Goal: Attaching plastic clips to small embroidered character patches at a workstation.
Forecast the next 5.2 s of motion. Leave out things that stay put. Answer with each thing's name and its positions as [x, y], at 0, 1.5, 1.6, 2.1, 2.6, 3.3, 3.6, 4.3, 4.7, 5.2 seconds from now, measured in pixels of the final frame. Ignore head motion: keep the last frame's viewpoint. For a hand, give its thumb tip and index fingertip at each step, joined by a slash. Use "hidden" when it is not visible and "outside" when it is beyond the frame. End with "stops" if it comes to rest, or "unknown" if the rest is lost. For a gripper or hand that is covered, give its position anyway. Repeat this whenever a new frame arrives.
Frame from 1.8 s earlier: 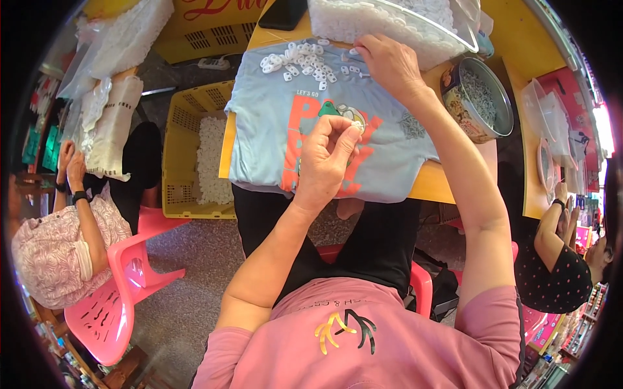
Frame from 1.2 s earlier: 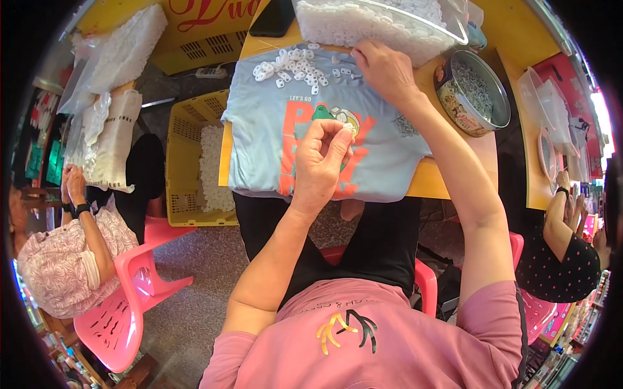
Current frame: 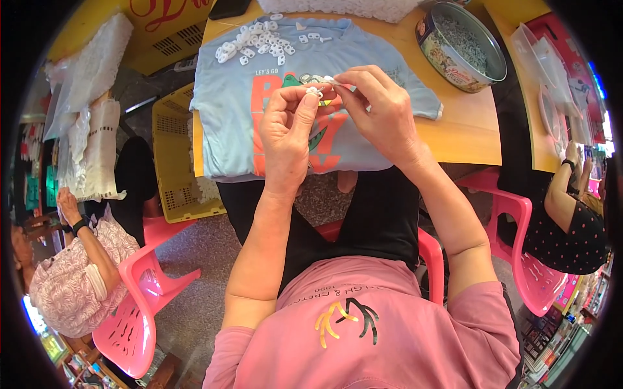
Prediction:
small white plastic clip half with spring: [314, 92] [322, 96] [319, 94] [320, 97] [322, 99] [324, 96] stops
small white plastic clip half: [329, 80] [331, 73] [336, 78] [327, 82] [350, 85] [341, 89] [336, 87] [337, 87] [326, 88] [323, 85]
left hand: [311, 94]/[316, 90] [317, 99]/[318, 97] [312, 98]/[313, 95] [315, 100]/[318, 96] [320, 103]/[322, 97] stops
right hand: [343, 87]/[344, 78] [340, 67]/[325, 67] [344, 72]/[326, 70] [340, 81]/[334, 76] [358, 86]/[355, 79] [346, 86]/[335, 78] [344, 85]/[334, 76] [341, 87]/[335, 78] [332, 90]/[327, 79] [331, 83]/[322, 74]

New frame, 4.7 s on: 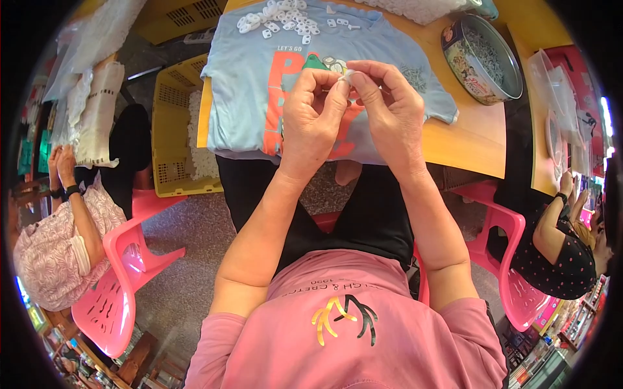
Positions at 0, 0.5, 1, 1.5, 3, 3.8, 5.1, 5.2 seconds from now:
small white plastic clip half with spring: [344, 79] [344, 79] [342, 81] [332, 91] [345, 106] [179, 148] hidden hidden
small white plastic clip half: [349, 75] [348, 70] [346, 72] [332, 82] [346, 103] [179, 148] hidden hidden
left hand: [345, 84]/[343, 83] [345, 83]/[341, 82] [345, 85]/[344, 91] [338, 94]/[322, 75] [356, 116]/[357, 87] [360, 84]/[359, 64] [337, 78]/[337, 69] [338, 78]/[338, 69]
right hand: [357, 77]/[353, 66] [358, 69]/[350, 59] [355, 70]/[344, 66] [348, 72]/[330, 74] [352, 97]/[334, 95] outside [352, 55]/[348, 57] [353, 62]/[350, 62]

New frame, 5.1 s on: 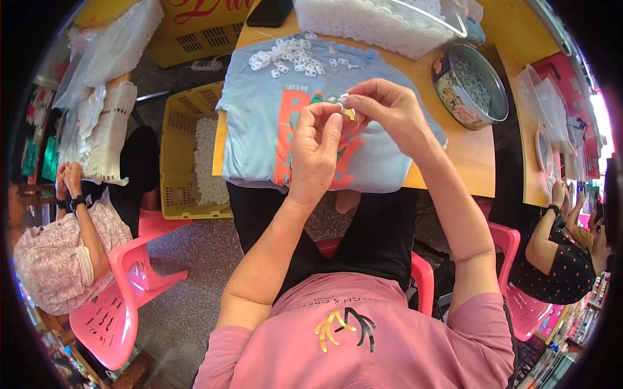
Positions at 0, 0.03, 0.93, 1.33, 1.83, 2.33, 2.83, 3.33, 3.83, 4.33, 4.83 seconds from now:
small white plastic clip half: [344, 99] [345, 103] [345, 118] [342, 121] [349, 129] [355, 128] stops
left hand: [340, 117]/[340, 109] [341, 117]/[341, 109] [341, 122]/[339, 110] [340, 125]/[340, 115] [343, 129]/[347, 125] [348, 131]/[351, 125] stops
right hand: [353, 95]/[350, 97] [354, 102]/[351, 101] [355, 125]/[356, 117] [353, 132]/[357, 123] [410, 140]/[412, 133] [410, 144]/[413, 136] [411, 144]/[410, 133] [411, 144]/[408, 133] [409, 144]/[407, 135] [399, 132]/[401, 125] [397, 134]/[395, 125]

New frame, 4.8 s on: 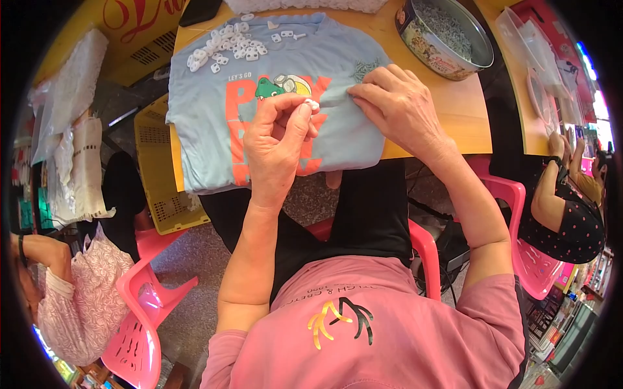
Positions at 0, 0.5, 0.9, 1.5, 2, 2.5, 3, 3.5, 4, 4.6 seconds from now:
small white plastic clip half: [311, 104] [312, 104] [311, 104] [310, 104] [304, 101] [301, 96] [305, 99] stops
tiny metal spring: hidden hidden hidden [356, 78] [326, 83] [309, 94] [310, 98] stops
right hand: [364, 99]/[360, 90] [367, 106]/[365, 96] [368, 100]/[365, 90] [368, 84]/[363, 77] [332, 81]/[329, 83] [316, 86]/[312, 92] [314, 83]/[310, 97] [310, 90]/[315, 98] [309, 92]/[321, 95] [326, 88]/[328, 95]

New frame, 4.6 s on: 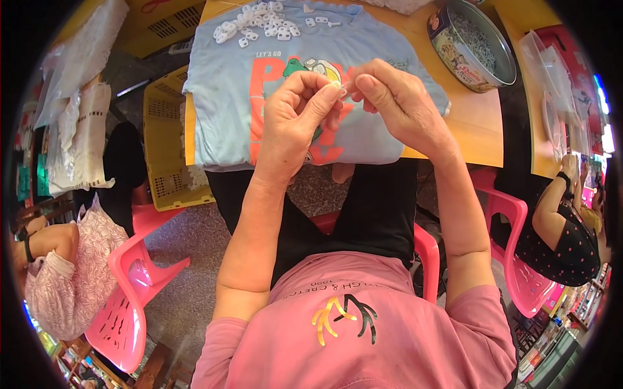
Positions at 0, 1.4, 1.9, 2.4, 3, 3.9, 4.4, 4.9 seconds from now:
small white plastic clip half: [340, 87] [341, 93] [338, 93] [334, 89] [317, 75] [343, 88] stops
tiny metal spring: [346, 88] [346, 92] [344, 93] [339, 88] [325, 74] [352, 85] stops
left hand: [335, 87]/[335, 90] [340, 97]/[341, 106] [333, 89]/[338, 97] [329, 91]/[335, 101] [316, 79]/[324, 90] [339, 89]/[341, 99] stops
right hand: [361, 77]/[359, 85] [352, 96]/[358, 99] [358, 87]/[364, 86] [346, 90]/[358, 91] [333, 56]/[336, 59] [313, 30]/[286, 27] [283, 13]/[277, 8] [278, 17]/[279, 12]

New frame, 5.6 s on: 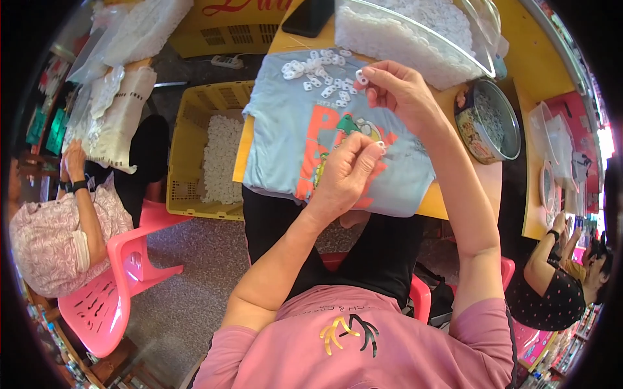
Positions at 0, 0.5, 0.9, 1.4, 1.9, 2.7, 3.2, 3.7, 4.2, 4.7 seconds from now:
small white plastic clip half: [381, 146] [372, 140] [371, 138] [367, 140] [366, 141] [374, 143] [374, 143] [373, 143] [367, 142] [356, 134]
small white plastic clip half: [361, 77] [397, 123] [385, 134] [383, 138] [375, 145] [386, 138] [386, 138] [379, 138] [373, 139] [361, 131]
left hand: [379, 148]/[379, 157] [370, 142]/[373, 151] [366, 139]/[373, 145] [362, 142]/[370, 145] [363, 145]/[369, 146] [371, 146]/[375, 149] [371, 146]/[375, 150] [372, 146]/[374, 150] [365, 144]/[366, 155] [354, 140]/[358, 146]
right hand: [369, 69]/[360, 73] [409, 123]/[392, 114] [394, 138]/[390, 127] [390, 144]/[386, 129] [382, 148]/[379, 138] [398, 137]/[382, 127] [397, 137]/[383, 126] [388, 139]/[379, 129] [381, 142]/[376, 130] [370, 136]/[363, 124]

